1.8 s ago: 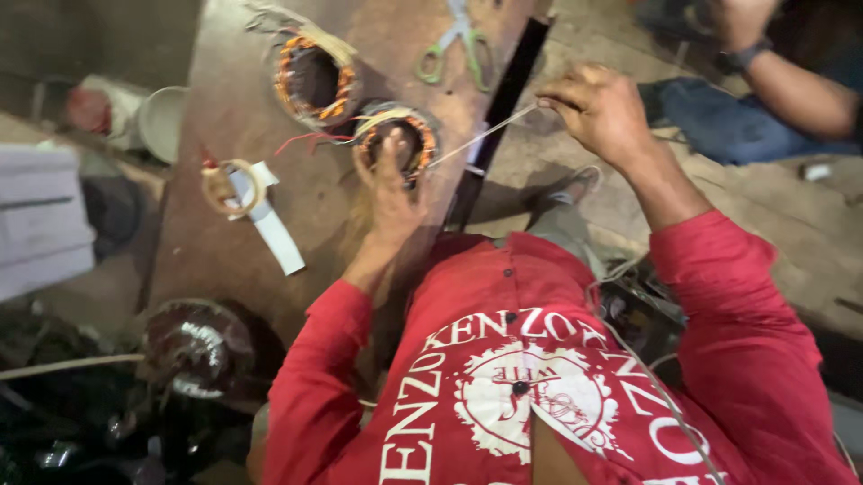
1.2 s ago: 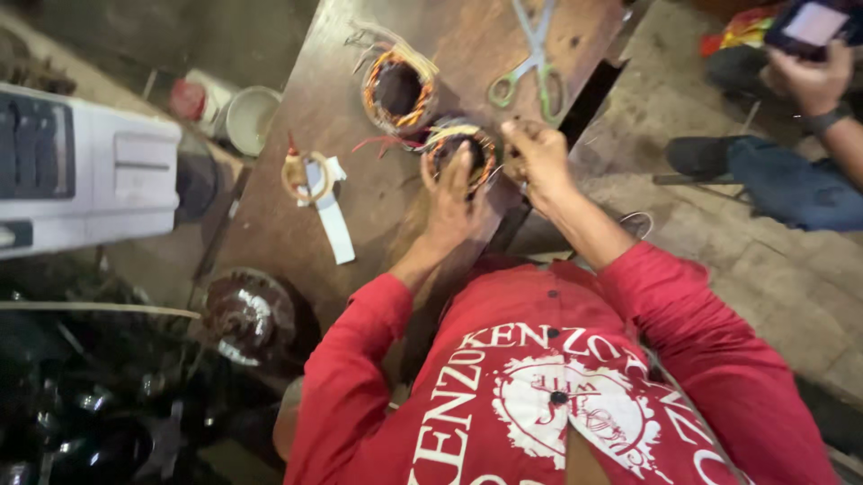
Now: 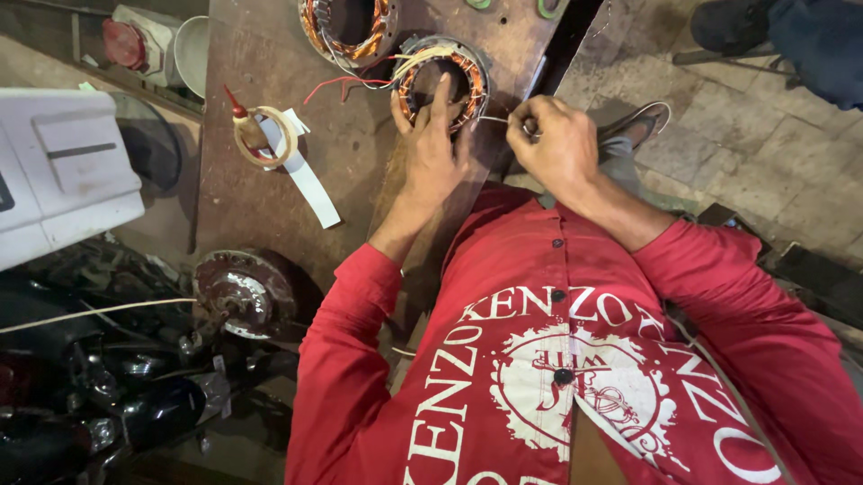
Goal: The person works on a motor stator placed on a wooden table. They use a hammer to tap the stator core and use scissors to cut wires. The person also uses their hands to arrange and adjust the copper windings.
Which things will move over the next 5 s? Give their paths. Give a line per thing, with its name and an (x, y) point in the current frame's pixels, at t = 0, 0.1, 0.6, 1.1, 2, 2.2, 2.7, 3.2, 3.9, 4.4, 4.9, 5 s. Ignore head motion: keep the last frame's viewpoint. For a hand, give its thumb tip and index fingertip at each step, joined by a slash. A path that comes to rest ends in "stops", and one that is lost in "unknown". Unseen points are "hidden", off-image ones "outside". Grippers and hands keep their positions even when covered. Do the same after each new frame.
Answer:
grey stator with copper windings: (441, 86) (441, 86) (441, 85) (435, 90) (432, 90) (434, 95) (439, 86) (437, 86) (420, 110) (423, 103) stops
green-handled scissors: (546, 7) (546, 7) (546, 7) (546, 7) (546, 7) (546, 7) (546, 7) (546, 7) outside (569, 86) (513, 144) (509, 144)
piece of white binding string: (496, 120) (496, 120) (487, 119) (471, 105) (479, 109) (495, 122) (485, 108) (498, 107) hidden hidden hidden hidden
left hand: (471, 122)/(439, 75) (470, 123)/(439, 76) (471, 123)/(438, 75) (468, 128)/(431, 82) (468, 126)/(434, 79) (470, 123)/(439, 85) (476, 122)/(467, 103) (468, 141)/(463, 121) (478, 156)/(480, 143) (470, 162)/(478, 147) (478, 161)/(483, 148) (477, 160)/(482, 146)
right hand: (512, 120)/(521, 115) (513, 121)/(521, 116) (498, 107)/(505, 105) (482, 115)/(476, 93) (484, 116)/(500, 118) (484, 110)/(507, 106) (489, 109)/(510, 105) (509, 99)/(514, 106) (496, 9)/outside (573, 56)/(558, 61) (525, 114)/(513, 112) (519, 113)/(509, 111)

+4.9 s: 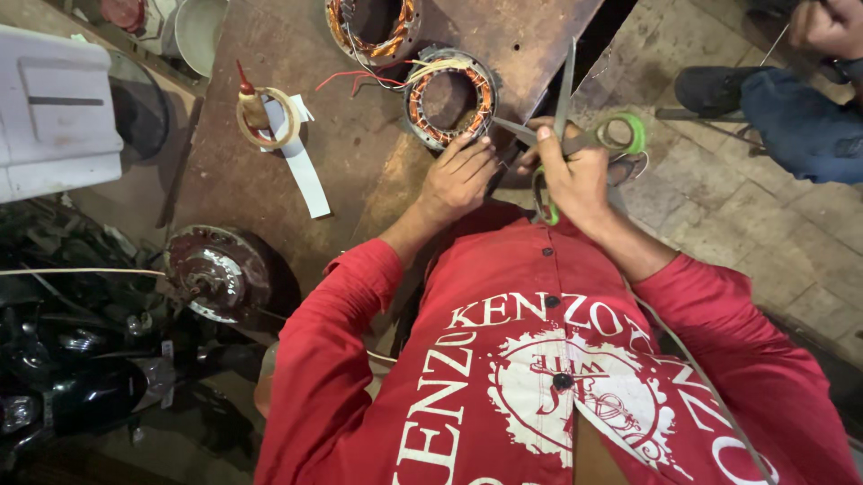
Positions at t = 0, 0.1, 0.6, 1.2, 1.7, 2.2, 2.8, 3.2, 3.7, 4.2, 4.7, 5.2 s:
grey stator with copper windings: (450, 100) (452, 100) (452, 101) (446, 83) (446, 83) (441, 63) (445, 59) (444, 68) (441, 75) stops
green-handled scissors: (560, 139) (554, 139) (566, 41) outside stops
piece of white binding string: hidden hidden hidden hidden (486, 107) (484, 112) (480, 119) (478, 123) (476, 154) (466, 146) stops
left hand: (488, 172)/(495, 159) (487, 171)/(495, 158) (495, 169)/(501, 157) (505, 165)/(508, 155) (515, 160)/(517, 148) (484, 122)/(470, 73) (477, 122)/(472, 81) (459, 140)/(458, 96) (475, 133)/(460, 115) (460, 136)/(457, 131) (461, 160)/(469, 132) (462, 145)/(462, 140)
right hand: (544, 131)/(531, 129) (538, 130)/(528, 127) (582, 38)/outside (501, 80)/(506, 79) (492, 111)/(494, 109) (506, 122)/(485, 87) (506, 118)/(486, 85) (498, 146)/(486, 130) (483, 163)/(473, 153) (483, 170)/(478, 159) (488, 161)/(479, 152) (488, 153)/(479, 144)

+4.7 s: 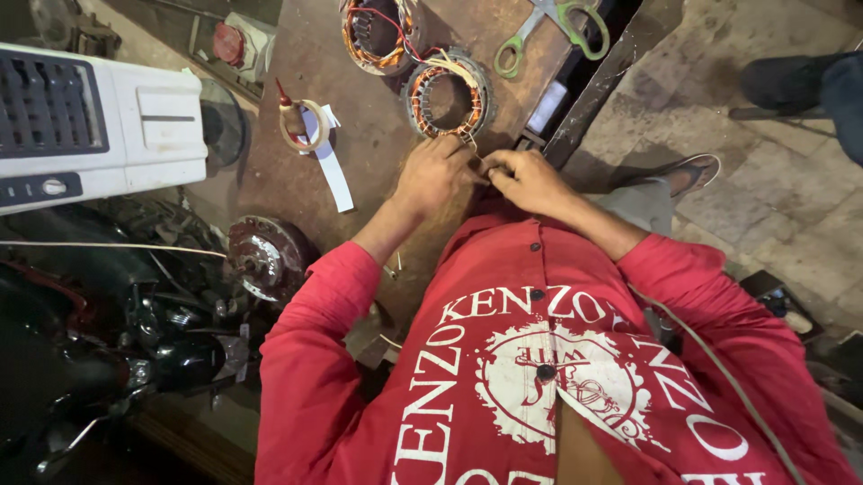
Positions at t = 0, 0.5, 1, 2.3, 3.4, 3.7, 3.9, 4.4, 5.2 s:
grey stator with copper windings: (448, 98) (448, 98) (440, 100) (448, 98) (449, 115) (426, 120) stops
green-handled scissors: (545, 13) (545, 13) (545, 13) (545, 13) (545, 13) (545, 13) (545, 13) (568, 3) (455, 177)
piece of white binding string: (476, 154) (468, 156) (481, 121) (457, 150) (465, 154) (464, 168) (457, 165) (450, 166) (432, 174)
left hand: (466, 174)/(473, 147) (466, 160)/(465, 155) (461, 159)/(457, 147) (455, 158)/(448, 147) (459, 159)/(454, 159) (457, 144)/(462, 143) (462, 152)/(464, 154) (463, 171)/(457, 164) (449, 172)/(440, 169)
right hand: (493, 174)/(486, 165) (491, 167)/(483, 157) (507, 110)/(516, 106) (484, 157)/(486, 151) (495, 148)/(493, 142) (498, 189)/(492, 180) (538, 69)/(551, 38) (568, 28)/outside (498, 194)/(472, 180)

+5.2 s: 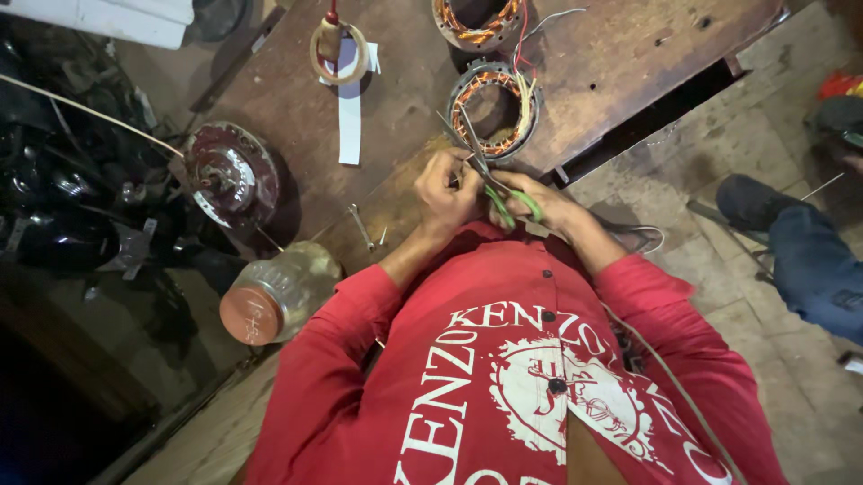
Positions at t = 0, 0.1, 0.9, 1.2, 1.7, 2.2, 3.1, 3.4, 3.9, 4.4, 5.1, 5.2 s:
grey stator with copper windings: (492, 110) (492, 110) (492, 110) (492, 110) (492, 110) (506, 104) (554, 28) hidden hidden hidden hidden (245, 81)
green-handled scissors: (485, 172) (485, 170) (493, 190) (646, 78) (526, 54) stops
piece of white binding string: (467, 159) (466, 160) (453, 156) (389, 82) stops
left hand: (472, 165)/(465, 157) (470, 163)/(463, 160) (452, 151)/(444, 158) (385, 80)/(386, 85) (416, 107)/(400, 88) (494, 164)/(503, 133) (490, 106)/(486, 70) (458, 174)/(433, 161) (474, 190)/(454, 184) (438, 135)/(431, 140) (425, 120)/(419, 117) (418, 110)/(411, 108)
right hand: (508, 206)/(480, 181) (501, 204)/(480, 175) (495, 230)/(485, 190) (594, 118)/(639, 71) (569, 107)/(577, 86) (536, 176)/(520, 139) (675, 180)/(682, 172) (617, 117)/(618, 108) (610, 9)/(610, 1) outside outside outside

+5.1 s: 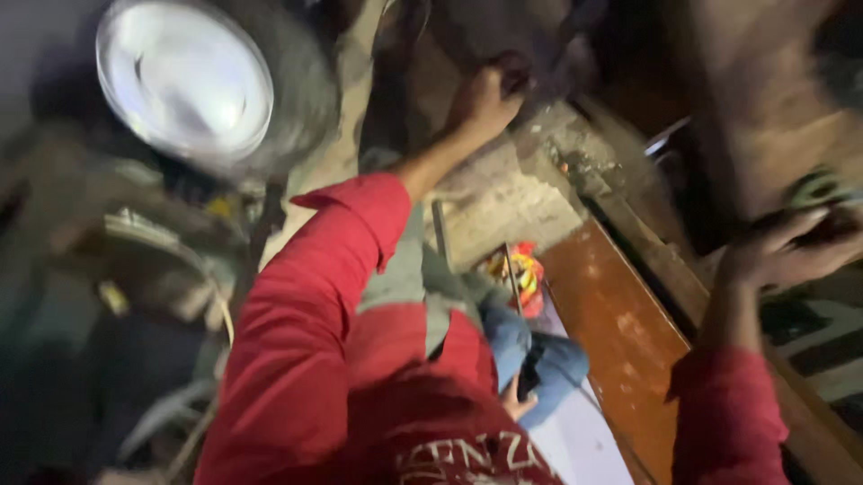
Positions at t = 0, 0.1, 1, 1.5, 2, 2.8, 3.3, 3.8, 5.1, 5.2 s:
grey stator with copper windings: hidden outside outside outside outside (621, 283) (737, 231) (728, 226) (664, 258) (672, 254)
hammer with dark handle: hidden hidden hidden hidden (403, 273) (570, 291) (531, 234) (563, 234) (519, 251) (529, 254)
left hand: (527, 85)/(523, 70) (530, 61)/(525, 44) (419, 18)/(414, 23) (376, 84)/(390, 96) (349, 253)/(366, 268) (520, 236)/(545, 134) (533, 228)/(557, 120) (532, 221)/(548, 120) (482, 252)/(521, 147) (482, 255)/(521, 147)
right hand: (810, 205)/(831, 201) (750, 230)/(767, 224) (639, 250)/(662, 240) (673, 225)/(704, 222) (459, 295)/(456, 287) (545, 310)/(594, 283) (517, 271)/(546, 240) (536, 268)/(574, 239) (500, 283)/(535, 253) (501, 281)/(537, 253)

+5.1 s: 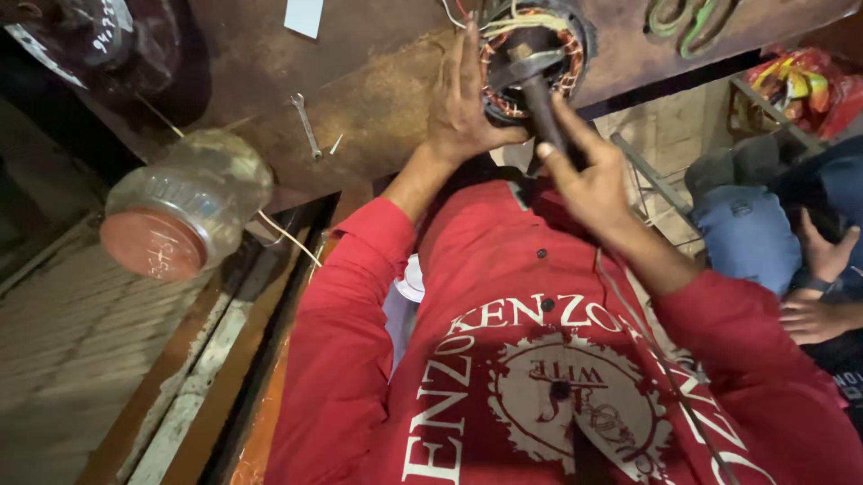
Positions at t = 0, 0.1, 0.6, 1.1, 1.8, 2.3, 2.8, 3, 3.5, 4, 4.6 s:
grey stator with copper windings: (531, 61) (537, 56) (540, 68) (526, 54) (518, 68) (520, 71) (443, 76) (467, 63) (494, 41) (500, 54) (497, 60)
hammer with dark handle: (542, 108) (554, 102) (570, 114) (627, 107) (549, 121) (536, 118) (472, 205) (513, 306) (602, 110) (520, 108) (541, 96)
left hand: (534, 128)/(469, 29) (535, 130)/(470, 29) (536, 134)/(477, 31) (511, 122)/(509, 91) (532, 131)/(464, 49) (525, 139)/(463, 56) (444, 68)/(429, 45) (450, 90)/(431, 68) (496, 115)/(413, 48) (501, 130)/(446, 26) (504, 131)/(440, 26)
right hand: (546, 147)/(559, 96) (546, 145)/(561, 95) (586, 149)/(586, 91) (622, 145)/(643, 84) (555, 155)/(568, 104) (530, 157)/(545, 108) (494, 254)/(490, 195) (540, 330)/(525, 278) (595, 156)/(621, 91) (521, 149)/(541, 92) (549, 146)/(554, 80)

